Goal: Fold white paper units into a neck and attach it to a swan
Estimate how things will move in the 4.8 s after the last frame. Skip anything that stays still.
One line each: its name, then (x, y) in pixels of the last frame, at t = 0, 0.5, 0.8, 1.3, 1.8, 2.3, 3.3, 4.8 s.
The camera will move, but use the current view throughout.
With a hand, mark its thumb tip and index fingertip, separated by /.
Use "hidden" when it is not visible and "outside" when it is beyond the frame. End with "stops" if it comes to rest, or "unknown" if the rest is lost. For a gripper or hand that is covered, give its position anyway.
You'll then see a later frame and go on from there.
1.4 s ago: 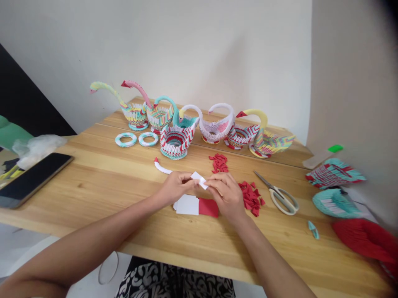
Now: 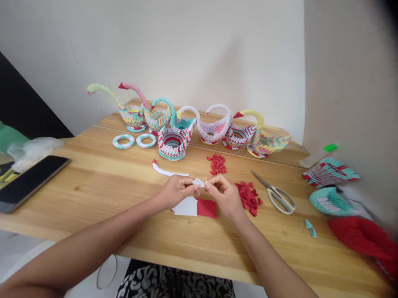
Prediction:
left hand: (200, 188)/(198, 197) (200, 185)/(195, 190) (200, 189)/(197, 192) (199, 185)/(198, 190) (197, 182)/(194, 188) (198, 181)/(193, 184) (198, 185)/(196, 189) (198, 178)/(195, 180)
right hand: (206, 183)/(208, 188) (202, 187)/(201, 177) (204, 185)/(203, 186) (205, 183)/(204, 186) (206, 189)/(198, 190) (205, 188)/(198, 185) (201, 187)/(200, 191) (203, 185)/(202, 183)

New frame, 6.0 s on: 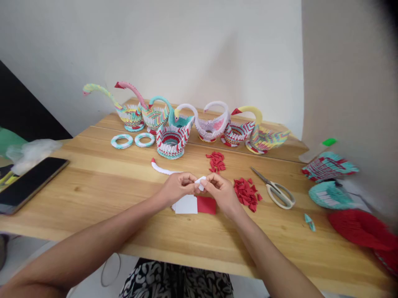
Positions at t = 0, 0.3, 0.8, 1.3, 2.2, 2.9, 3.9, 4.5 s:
left hand: (201, 186)/(198, 187) (203, 186)/(199, 189) (202, 185)/(198, 188) (202, 184)/(200, 186) (194, 180)/(193, 186) (196, 183)/(195, 190) (198, 184)/(193, 187) (198, 189)/(195, 194)
right hand: (202, 181)/(206, 187) (202, 181)/(207, 187) (203, 182)/(208, 187) (203, 182)/(208, 187) (202, 182)/(203, 183) (202, 182)/(203, 185) (205, 178)/(203, 173) (202, 181)/(202, 188)

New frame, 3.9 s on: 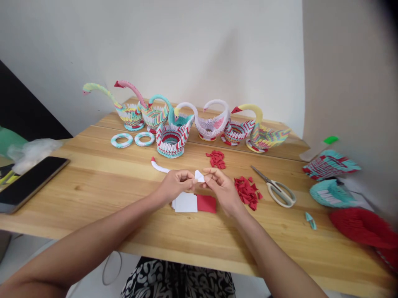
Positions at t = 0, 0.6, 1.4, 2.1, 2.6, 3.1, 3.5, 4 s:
right hand: (205, 176)/(203, 171) (202, 179)/(202, 186) (200, 186)/(194, 183) (202, 182)/(203, 189) (203, 181)/(201, 183) (201, 182)/(202, 186) (200, 182)/(202, 186) (206, 183)/(199, 184)

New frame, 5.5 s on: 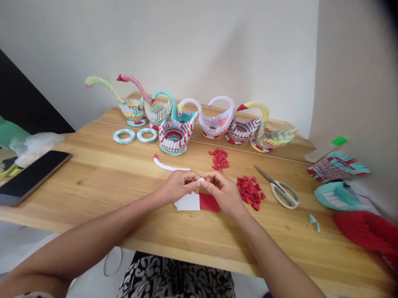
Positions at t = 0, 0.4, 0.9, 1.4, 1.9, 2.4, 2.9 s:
left hand: (201, 184)/(197, 191) (200, 181)/(197, 188) (203, 185)/(200, 191) (204, 183)/(198, 188) (203, 184)/(198, 189) (205, 183)/(200, 186) (202, 180)/(198, 182)
right hand: (201, 181)/(201, 179) (204, 180)/(202, 182) (207, 179)/(208, 185) (207, 177)/(210, 187) (207, 178)/(212, 191) (206, 180)/(205, 190) (205, 181)/(204, 185)

